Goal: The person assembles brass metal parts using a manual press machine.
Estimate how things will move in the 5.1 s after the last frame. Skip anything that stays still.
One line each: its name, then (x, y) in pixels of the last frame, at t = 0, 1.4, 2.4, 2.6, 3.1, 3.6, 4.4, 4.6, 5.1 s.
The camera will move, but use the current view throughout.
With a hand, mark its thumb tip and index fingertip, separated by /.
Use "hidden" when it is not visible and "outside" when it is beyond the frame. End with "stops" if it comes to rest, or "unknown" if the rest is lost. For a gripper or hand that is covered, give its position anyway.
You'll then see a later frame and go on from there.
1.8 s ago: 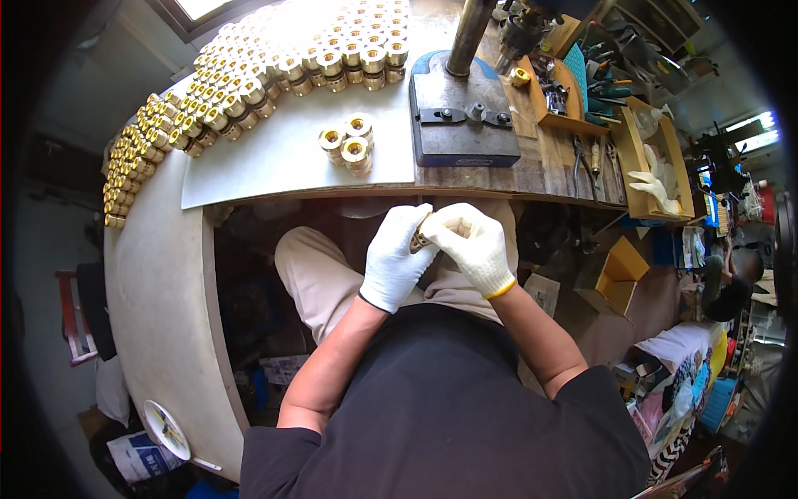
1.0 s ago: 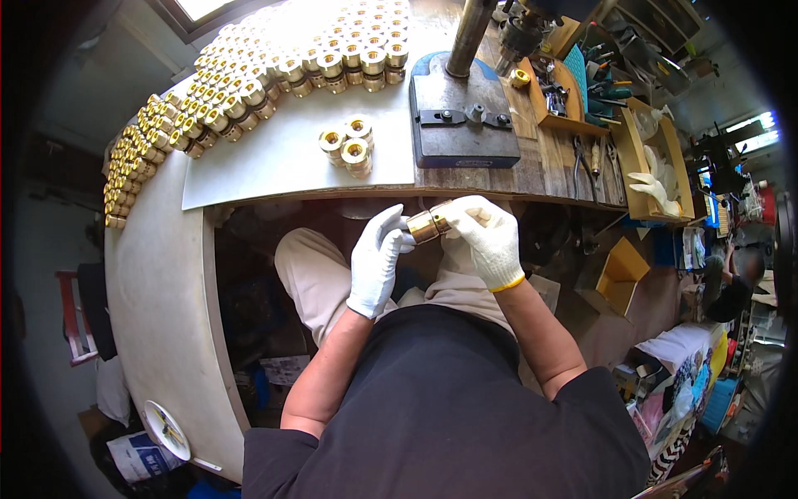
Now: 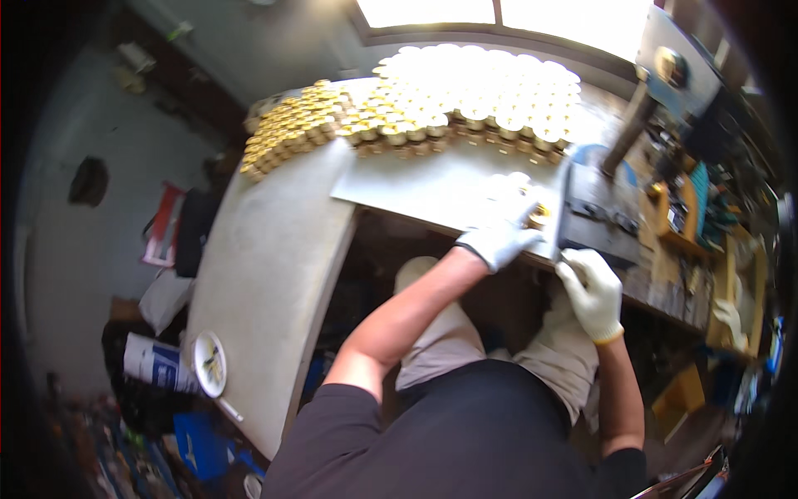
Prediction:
brass fitting: (539, 215) (272, 164) (272, 168) (277, 166) (277, 166) hidden hidden hidden hidden
bunch of three brass fittings: (511, 195) (256, 162) (255, 168) (259, 167) (259, 167) hidden hidden hidden hidden
L-shaped metal ruler: (231, 409) (231, 409) (231, 409) (231, 409) (231, 409) (231, 409) (234, 396) (215, 381) (161, 329)
left hand: (535, 235)/(531, 199) (287, 159)/(256, 152) (287, 174)/(276, 186) (292, 170)/(279, 181) (320, 161)/(312, 157) (418, 189)/(409, 177) (238, 393)/(238, 404) (226, 399)/(228, 407) (206, 367)/(192, 354)
right hand: (563, 265)/(568, 257) (594, 271)/(595, 269) (591, 270)/(592, 268) (592, 270)/(593, 268) (582, 265)/(586, 261) (578, 265)/(581, 261) (588, 255)/(588, 248) (574, 258)/(577, 254) (577, 260)/(580, 255)

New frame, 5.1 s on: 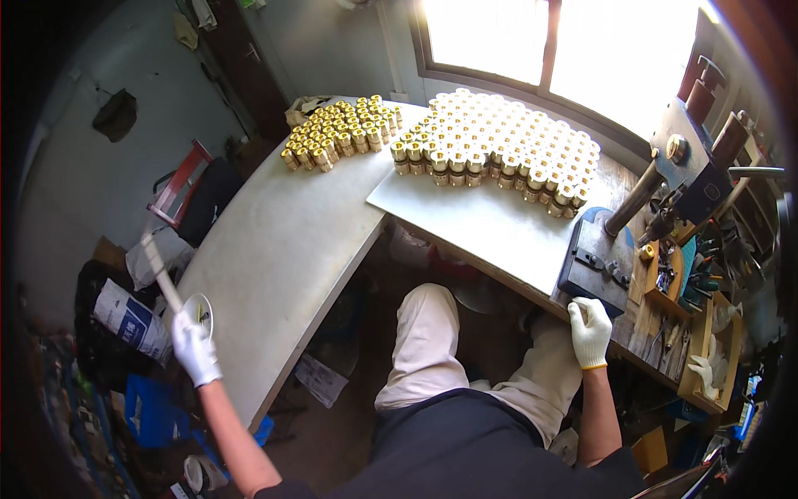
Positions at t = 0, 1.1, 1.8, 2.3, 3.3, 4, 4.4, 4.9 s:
L-shaped metal ruler: (162, 272) (387, 198) (429, 235) (454, 251) (527, 288) (396, 188) (403, 162) (419, 182)
small cluster of brass fittings: (420, 155) (419, 161) (443, 181) (445, 191) (525, 224) stops
brass fitting: hidden hidden (454, 204) (452, 210) (531, 255) stops
brass fitting: hidden hidden (410, 187) (415, 201) (498, 234) (505, 237) stops
left hand: (193, 327)/(182, 310) (398, 240)/(391, 218) (469, 285)/(445, 258) (424, 233)/(411, 209) (488, 258)/(487, 236) (418, 209)/(404, 197) (430, 188)/(414, 174) (444, 215)/(424, 195)
right hand: (574, 305)/(577, 302) (574, 306)/(578, 303) (467, 314)/(469, 292) (516, 303)/(514, 302) (578, 339)/(578, 338) (434, 239)/(441, 240) (433, 210)/(437, 213) (448, 241)/(452, 241)

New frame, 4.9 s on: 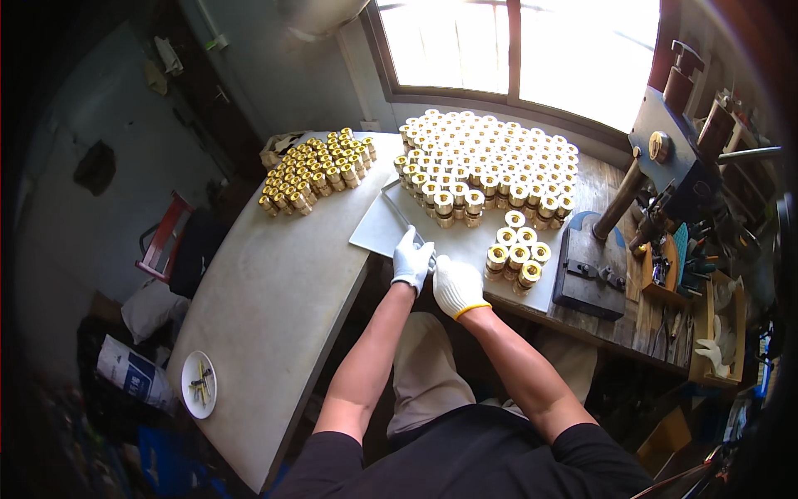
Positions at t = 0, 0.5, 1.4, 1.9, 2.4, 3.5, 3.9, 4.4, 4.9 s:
L-shaped metal ruler: (401, 215) (430, 246) (465, 263) (381, 229) (386, 223) stops
larger cluster of brass fittings: (439, 193) (455, 212) (479, 219) stops
brass fitting: (529, 276) (529, 276) (546, 281) (544, 279) (544, 279) (577, 280) (608, 255) (611, 263) (611, 263)
brass fitting: (496, 261) (496, 261) (526, 275) stops
left hand: (431, 244)/(408, 225) (470, 284)/(446, 263) (501, 305)/(474, 279) (395, 250)/(385, 239) (482, 278)/(486, 267) (557, 289)/(549, 267) (609, 258)/(605, 224) (516, 372)/(519, 354) (514, 394)/(519, 384)
right hand: (438, 270)/(442, 270) (478, 312)/(484, 313) (515, 322)/(519, 325) (506, 355)/(508, 344) (571, 331)/(572, 323) (621, 316)/(616, 310) (617, 316)/(615, 309) (692, 294)/(687, 288) unknown

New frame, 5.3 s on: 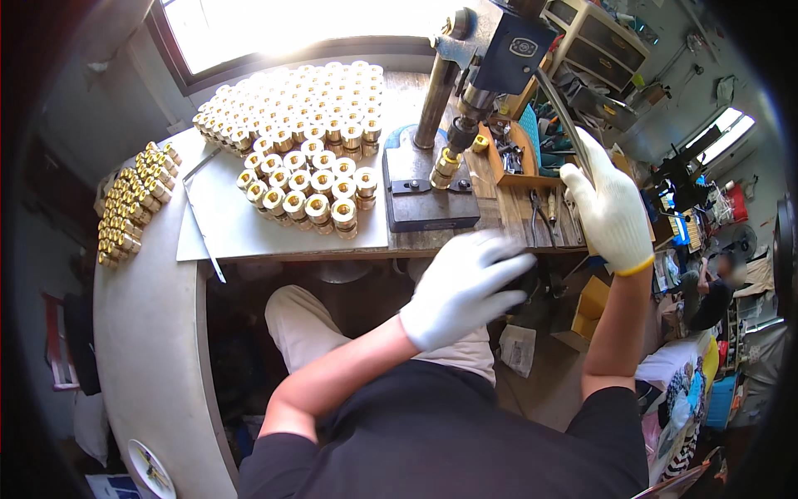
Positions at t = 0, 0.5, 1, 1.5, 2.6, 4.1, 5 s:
brass fitting: (445, 168) (445, 168) (445, 168) (448, 169) (357, 218) stops
brass fitting: (344, 217) (344, 217) (348, 211) (337, 237) (322, 247) (446, 168) (446, 168)
left hand: (516, 300)/(528, 267) (598, 265)/(613, 224) (364, 224)/(345, 197) (338, 252)/(328, 231) (307, 274)/(292, 251) (435, 329)/(435, 308) (613, 265)/(616, 229)
right hand: (572, 167)/(577, 130) (536, 164)/(548, 135) (679, 141)/(683, 122) (465, 161)/(479, 144) (363, 232)/(373, 206) (687, 54)/(689, 52) (534, 160)/(543, 135)

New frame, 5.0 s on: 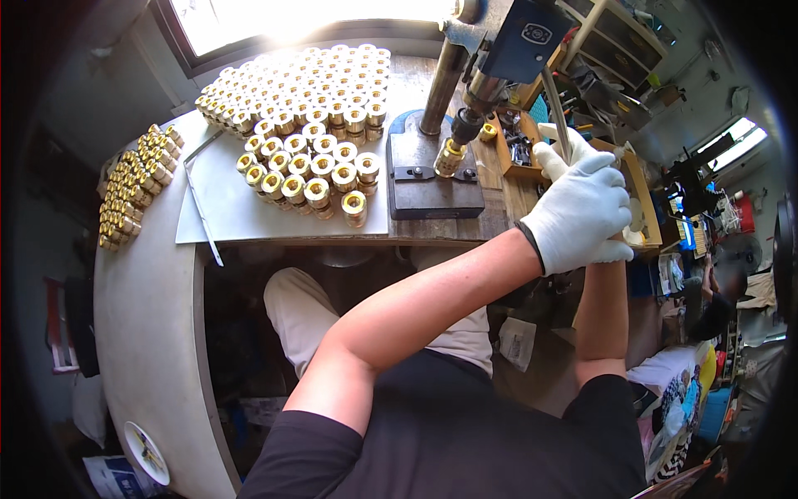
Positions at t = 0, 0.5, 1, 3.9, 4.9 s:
brass fitting: (449, 157) (449, 157) (454, 160) (378, 188) (378, 188)
brass fitting: (318, 196) (322, 192) (317, 219) (458, 159) (458, 159)
left hand: (619, 271)/(626, 235) (351, 207)/(333, 179) (313, 231)/(301, 211) (456, 323)/(458, 299) (478, 328)/(485, 288)
right hand: (544, 156)/(555, 131) (696, 138)/(709, 117) (464, 162)/(479, 140) (629, 179)/(641, 146) (659, 172)/(667, 153)

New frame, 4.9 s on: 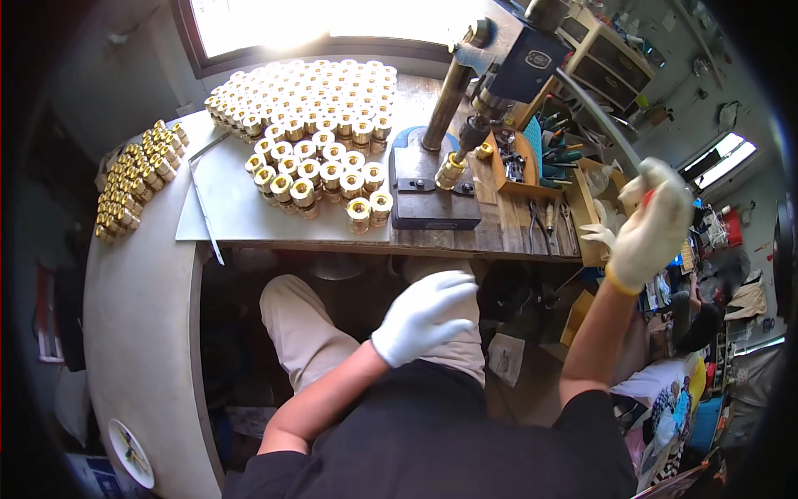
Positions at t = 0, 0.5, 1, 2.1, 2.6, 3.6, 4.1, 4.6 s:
brass fitting: (450, 171) (452, 170) (463, 173) (293, 257) (153, 221) hidden hidden hidden
brass fitting: (303, 196) (303, 196) (303, 196) (303, 196) (303, 196) (303, 196) (304, 192) (320, 228)
left hand: (474, 326)/(481, 288) (348, 334)/(353, 320) (367, 316)/(366, 296) (303, 280)/(299, 255) (161, 213)/(154, 208) (165, 213)/(158, 205) (317, 204)/(306, 183) (305, 244)/(293, 224)
right hand: (639, 175)/(645, 158) (470, 162)/(480, 149) (451, 180)/(460, 168) (453, 236)/(452, 229) (460, 236)/(458, 232) (453, 234)/(451, 230) (446, 237)/(445, 231) (444, 238)/(443, 232)

